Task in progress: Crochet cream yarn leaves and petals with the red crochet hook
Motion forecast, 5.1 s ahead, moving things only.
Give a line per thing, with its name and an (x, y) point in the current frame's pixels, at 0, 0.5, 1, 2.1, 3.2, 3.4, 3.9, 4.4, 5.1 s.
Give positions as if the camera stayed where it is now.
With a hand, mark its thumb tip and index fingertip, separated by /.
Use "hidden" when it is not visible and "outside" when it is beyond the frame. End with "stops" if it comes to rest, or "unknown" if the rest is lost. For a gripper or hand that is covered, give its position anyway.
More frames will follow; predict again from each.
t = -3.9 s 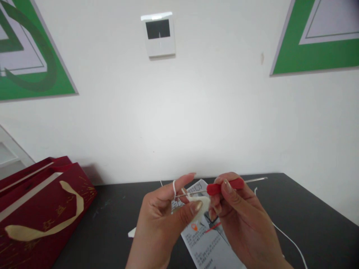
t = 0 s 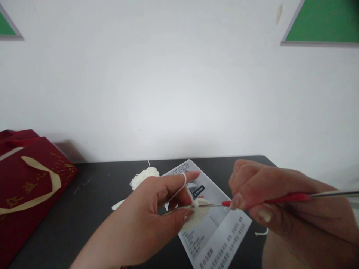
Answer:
red-handled crochet hook: (264, 200) (230, 228) (208, 192) (230, 219) (235, 168) (235, 162) (219, 160) (215, 172) (218, 157)
cream crocheted petal with wire stem: (195, 214) (187, 186) (174, 163) (182, 171) (192, 209) (190, 198) (181, 178) (184, 170) (184, 169)
left hand: (194, 209)/(202, 184) (189, 181)/(191, 161) (176, 159)/(168, 142) (175, 173)/(175, 173) (187, 208)/(180, 211) (185, 196)/(178, 201) (186, 175)/(181, 145) (186, 162)/(173, 140) (185, 166)/(179, 171)
right hand: (252, 211)/(237, 214) (212, 216)/(207, 227) (205, 188)/(184, 186) (214, 213)/(210, 206) unknown

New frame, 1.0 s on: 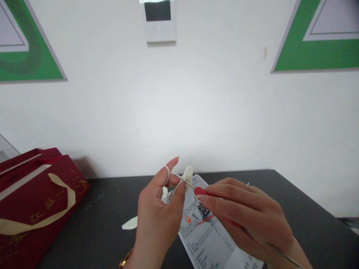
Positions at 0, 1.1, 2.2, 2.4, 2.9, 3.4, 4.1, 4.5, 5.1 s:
red-handled crochet hook: (220, 210) (241, 234) (241, 188) (242, 182) (227, 180) (225, 191) (226, 177) (207, 215) (243, 198)
cream crocheted petal with wire stem: (186, 182) (195, 190) (206, 226) (203, 216) (194, 197) (196, 188) (196, 188) (193, 195) (191, 216)
left hand: (188, 178)/(180, 161) (189, 191)/(189, 192) (201, 226)/(196, 228) (198, 214)/(193, 218) (199, 193)/(193, 166) (198, 181)/(184, 160) (197, 185)/(193, 189) (193, 188)/(180, 157) (195, 206)/(188, 166)
right hand: (216, 206)/(199, 204) (227, 229)/(224, 223) unknown

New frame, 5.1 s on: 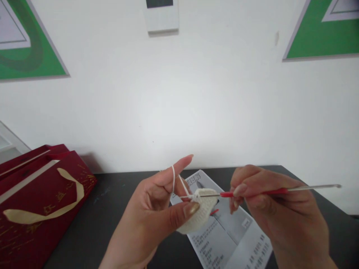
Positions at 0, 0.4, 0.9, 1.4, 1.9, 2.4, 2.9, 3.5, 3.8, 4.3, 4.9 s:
red-handled crochet hook: (254, 193) (266, 191) (279, 207) (295, 216) (234, 172) (238, 174) (242, 177) (210, 207) (238, 188) (263, 195) (277, 207)
cream crocheted petal with wire stem: (197, 211) (198, 222) (200, 240) (206, 252) (200, 206) (209, 199) (205, 195) (195, 189) (196, 209) (196, 248) (202, 268)
left hand: (202, 200)/(193, 160) (203, 213)/(199, 171) (205, 237)/(210, 186) (213, 252)/(221, 194) (199, 200)/(212, 175) (212, 194)/(206, 172) (204, 189)/(204, 189) (200, 185)/(186, 154) (201, 201)/(193, 157) (195, 245)/(208, 178) outside/(227, 198)
right hand: (250, 195)/(244, 192) (262, 194)/(258, 193) (273, 211)/(272, 213) (296, 228)/(285, 225) (231, 166)/(230, 171) (234, 165)/(230, 172) (234, 170)/(230, 173) (207, 224)/(203, 211) (231, 189)/(226, 186) (266, 200)/(257, 197) (289, 215)/(275, 215)

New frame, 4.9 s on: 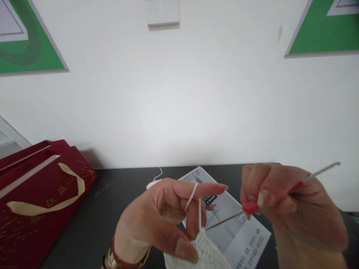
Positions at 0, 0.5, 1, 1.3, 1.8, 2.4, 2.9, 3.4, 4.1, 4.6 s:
red-handled crochet hook: (274, 197) (286, 209) (295, 213) (246, 170) (234, 166) (222, 171) (223, 174) (218, 174) (224, 171) (241, 168)
cream crocheted petal with wire stem: (199, 254) (210, 267) outside (214, 219) (209, 196) (201, 190) (200, 199) (197, 196) (206, 201) (205, 169)
left hand: (201, 265)/(225, 190) outside/(240, 213) outside/(246, 232) (212, 214)/(225, 190) (214, 198)/(212, 168) (200, 185)/(196, 155) (202, 199)/(201, 159) (201, 195)/(198, 155) (171, 170)/(183, 167) (191, 178)/(184, 143)
right hand: (285, 205)/(271, 205) (312, 231)/(288, 225) (308, 226)/(293, 227) (247, 161)/(243, 171) (232, 158)/(228, 165) (210, 173)/(213, 168) (213, 175)/(218, 171) (206, 178)/(210, 173) (219, 170)/(223, 169) (224, 167)/(233, 165)

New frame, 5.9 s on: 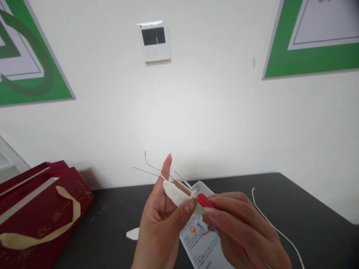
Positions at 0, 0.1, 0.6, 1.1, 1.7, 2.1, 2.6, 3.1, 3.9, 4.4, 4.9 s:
red-handled crochet hook: (219, 217) (220, 212) (210, 188) (214, 185) (218, 189) (210, 210) (215, 189) (232, 190) (263, 219) (237, 250) (216, 240)
cream crocheted petal with wire stem: (181, 197) (180, 198) (175, 197) (175, 195) (176, 199) (176, 198) (180, 210) (185, 215) (185, 210) (182, 200) (181, 200)
left hand: (193, 197)/(168, 160) (193, 197)/(166, 159) (188, 192)/(158, 157) (187, 192)/(159, 160) (186, 197)/(169, 166) (183, 197)/(173, 167) (196, 212)/(179, 171) (208, 213)/(187, 174) (203, 207)/(178, 172) (196, 198)/(171, 168) (195, 194)/(166, 171)
right hand: (206, 220)/(204, 212) (206, 211)/(209, 205) (212, 182)/(205, 180) (216, 181)/(211, 178) (216, 182)/(211, 183) (208, 221)/(203, 217) (218, 181)/(214, 189) (236, 183)/(231, 193) (251, 229)/(241, 224) (217, 251)/(219, 244) (201, 257)/(196, 252)

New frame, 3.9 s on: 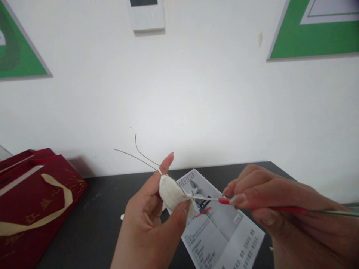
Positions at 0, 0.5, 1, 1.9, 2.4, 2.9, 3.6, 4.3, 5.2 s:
red-handled crochet hook: (261, 206) (230, 237) (206, 227) (199, 218) (218, 232) (214, 197) (211, 170) (213, 172) (239, 173)
cream crocheted petal with wire stem: (176, 197) (173, 186) (171, 187) (168, 184) (163, 186) (176, 209) (165, 187) (166, 188) (172, 194)
left hand: (195, 193)/(170, 158) (189, 184)/(163, 154) (187, 181)/(156, 157) (168, 182)/(148, 147) (170, 183)/(156, 149) (185, 207)/(182, 208) (177, 181)/(170, 157) (175, 186)/(157, 153) (178, 190)/(169, 155)
right hand: (247, 217)/(236, 211) (207, 238)/(210, 231) (189, 244)/(185, 239) (193, 218)/(182, 220) (206, 246)/(198, 236) unknown

